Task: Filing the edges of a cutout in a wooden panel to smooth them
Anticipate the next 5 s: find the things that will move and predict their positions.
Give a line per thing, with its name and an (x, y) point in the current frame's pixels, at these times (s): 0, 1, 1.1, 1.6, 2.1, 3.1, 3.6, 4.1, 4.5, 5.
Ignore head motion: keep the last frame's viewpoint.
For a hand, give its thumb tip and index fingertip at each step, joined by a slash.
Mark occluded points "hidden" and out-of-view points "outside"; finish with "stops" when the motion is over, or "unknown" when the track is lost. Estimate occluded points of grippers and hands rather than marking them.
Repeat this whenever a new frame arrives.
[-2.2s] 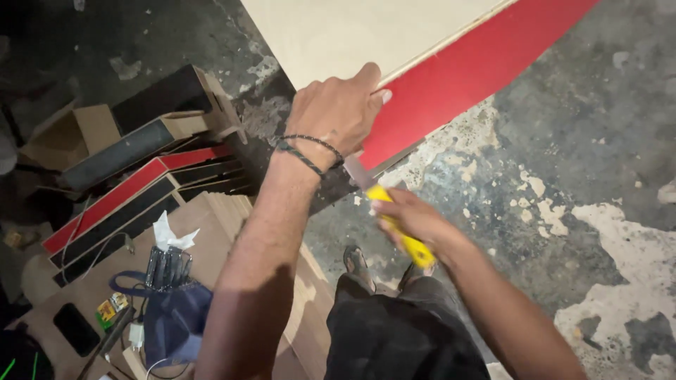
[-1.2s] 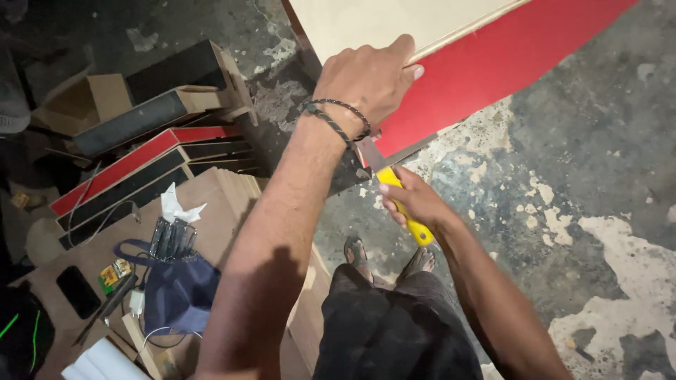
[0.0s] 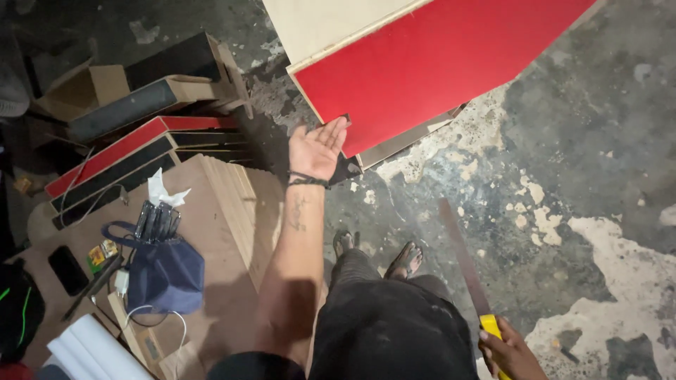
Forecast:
flat metal file with yellow handle: (475, 290) (469, 281) (458, 279) (395, 232) (387, 201) (353, 165) (367, 173) (368, 234) (442, 269) (443, 194)
plywood cabinet with red laminated side panel: (401, 42) (411, 25) (411, 22) (335, 26) (341, 15) (359, 11) (344, 6) (331, 10) outside outside
left hand: (300, 119)/(333, 121) (322, 114)/(327, 117) (319, 115)/(329, 111) (298, 100)/(324, 39) (313, 69)/(315, 85) (325, 74)/(322, 84) (325, 68)/(320, 78) (316, 70)/(319, 84) (340, 122)/(311, 96) (313, 96)/(291, 94)
right hand: (479, 325)/(480, 331) (475, 314)/(478, 316) (461, 311)/(472, 314) (404, 266)/(403, 273) (386, 240)/(394, 237) (360, 191)/(372, 187) (375, 185)/(371, 194) (379, 255)/(380, 255) (444, 293)/(445, 311) (439, 220)/(431, 237)

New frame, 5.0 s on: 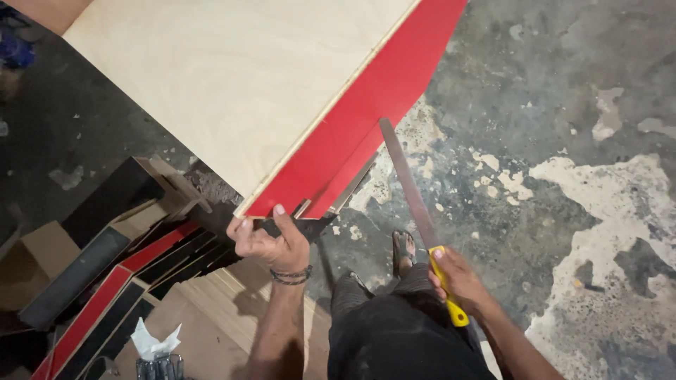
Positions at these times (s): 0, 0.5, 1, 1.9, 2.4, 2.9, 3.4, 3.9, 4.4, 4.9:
flat metal file with yellow handle: (424, 224) (435, 219) (421, 209) (427, 132) (451, 157) (426, 143) (446, 177) (430, 176) (418, 166) (413, 168)
plywood cabinet with red laminated side panel: (285, 84) (281, 80) (285, 83) (305, 51) (308, 50) (309, 42) (308, 42) (302, 52) (292, 61) (289, 63)
left hand: (270, 210)/(251, 224) (272, 209)/(254, 226) (274, 210)/(253, 222) (358, 92)/(332, 103) (358, 94)/(335, 105) (357, 87)/(333, 103) (362, 78)/(331, 102) (360, 85)/(327, 106) (353, 92)/(322, 111) (356, 94)/(324, 112)
right hand: (433, 250)/(434, 269) (442, 250)/(443, 271) (433, 236)/(429, 251) (439, 139)/(445, 156) (467, 166)/(478, 189) (438, 148)/(443, 168) (469, 190)/(475, 202) (439, 186)/(449, 199) (428, 174)/(441, 185) (419, 177)/(428, 175)

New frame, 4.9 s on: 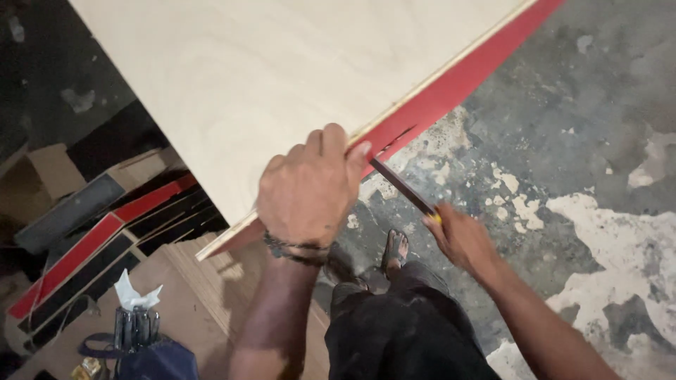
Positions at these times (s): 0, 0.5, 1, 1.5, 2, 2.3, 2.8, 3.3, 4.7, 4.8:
flat metal file with yellow handle: (421, 206) (419, 203) (454, 212) (461, 203) (468, 185) (458, 164) (447, 187) (409, 184) stops
plywood cabinet with red laminated side panel: (302, 93) (300, 96) (308, 96) (308, 97) (324, 90) (329, 82) (328, 87) (314, 85) (335, 72) (328, 70)
left hand: (372, 144)/(331, 155) (369, 142)/(328, 155) (372, 142)/(338, 160) (375, 146)/(329, 158) (374, 146)/(333, 162) (368, 139)/(331, 155) (367, 136)/(332, 151) (363, 135)/(326, 149) (370, 128)/(331, 144) (363, 125)/(326, 142)
right hand: (425, 220)/(436, 216) (428, 217)/(433, 230) (466, 236)/(485, 234) (471, 221)/(496, 221) (478, 199)/(500, 198) (462, 178)/(487, 177) (456, 204)/(466, 201) (417, 204)/(409, 200) (402, 226)/(404, 218) (404, 223)/(416, 216)

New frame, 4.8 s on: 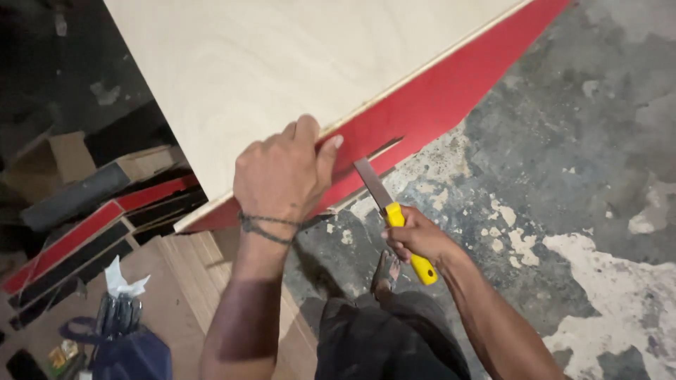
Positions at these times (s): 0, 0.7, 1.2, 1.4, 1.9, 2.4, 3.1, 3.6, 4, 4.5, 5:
flat metal file with yellow handle: (386, 203) (402, 233) (377, 200) (394, 236) (392, 218) (400, 248) (377, 243) (381, 246) (387, 200) (427, 203) (434, 201)
plywood cabinet with red laminated side panel: (312, 84) (307, 97) (303, 97) (308, 94) (298, 95) (269, 105) (267, 96) (274, 86) (276, 88) (259, 96) (266, 89)
left hand: (340, 137)/(305, 149) (342, 147)/(308, 155) (339, 143)/(306, 151) (345, 144)/(313, 149) (338, 147)/(308, 151) (329, 159)/(313, 155) (331, 158)/(313, 157) (328, 151)/(311, 153) (327, 151)/(305, 153) (332, 159)/(312, 158) (327, 155)/(305, 154)
right hand: (380, 237)/(392, 231) (408, 264)/(409, 246) (381, 216)/(388, 201) (399, 266)/(410, 257) (394, 237)/(403, 229) (392, 272)/(410, 273) (377, 248)/(376, 265) (378, 256)/(379, 269) (376, 199)/(382, 225) (432, 220)/(454, 211) (434, 217)/(463, 215)

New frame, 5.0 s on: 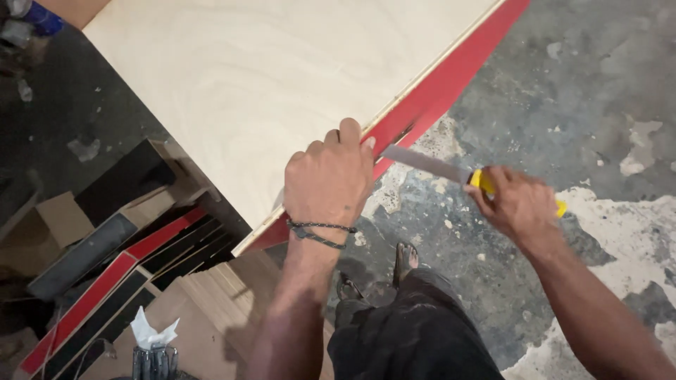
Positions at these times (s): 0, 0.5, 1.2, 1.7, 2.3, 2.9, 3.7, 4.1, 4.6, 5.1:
flat metal file with yellow handle: (461, 174) (475, 162) (451, 137) (435, 170) (476, 165) (442, 151) (464, 194) (416, 195) (403, 185) (413, 197)
plywood cabinet with red laminated side panel: (298, 93) (311, 84) (317, 81) (319, 76) (317, 83) (320, 84) (326, 88) (335, 88) (336, 85) (345, 74)
left hand: (366, 145)/(347, 148) (371, 142)/(348, 151) (374, 143)/(349, 151) (369, 141)/(347, 152) (373, 139)/(349, 149) (369, 138)/(343, 151) (368, 139)/(341, 157) (365, 138)/(337, 158) (360, 138)/(337, 150) (365, 147)/(340, 153)
right hand: (466, 188)/(491, 182) (480, 177)/(501, 162) (457, 150)/(472, 143) (447, 182)/(452, 168) (483, 176)/(499, 178) (440, 158)/(457, 163) (472, 214)/(490, 212) (418, 206)/(421, 196) (396, 188)/(409, 200) (408, 198)/(414, 212)

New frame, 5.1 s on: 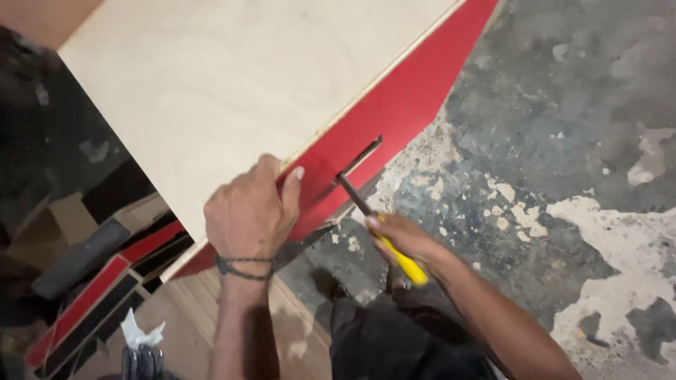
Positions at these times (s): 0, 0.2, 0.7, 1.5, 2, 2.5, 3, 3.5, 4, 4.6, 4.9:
flat metal file with yellow handle: (372, 218) (428, 223) (400, 192) (399, 201) (420, 212) (398, 210) (413, 161) (447, 195) (425, 206) (447, 201) (383, 176)
left hand: (299, 177)/(275, 183) (299, 172)/(277, 186) (300, 164)/(276, 179) (305, 165)/(281, 182) (305, 172)/(280, 181) (304, 169)/(283, 184) (304, 173)/(279, 186) (306, 172)/(281, 188) (301, 174)/(277, 190) (303, 168)/(277, 187) (300, 165)/(278, 183)
right hand: (366, 220)/(374, 233) (441, 247)/(434, 252) (401, 219)/(404, 217) (405, 227)/(406, 223) (428, 241)/(429, 236) (408, 243)/(413, 227) (416, 184)/(424, 162) (456, 229)/(456, 198) (434, 236)/(428, 205) (458, 237)/(442, 185) (382, 200)/(373, 160)

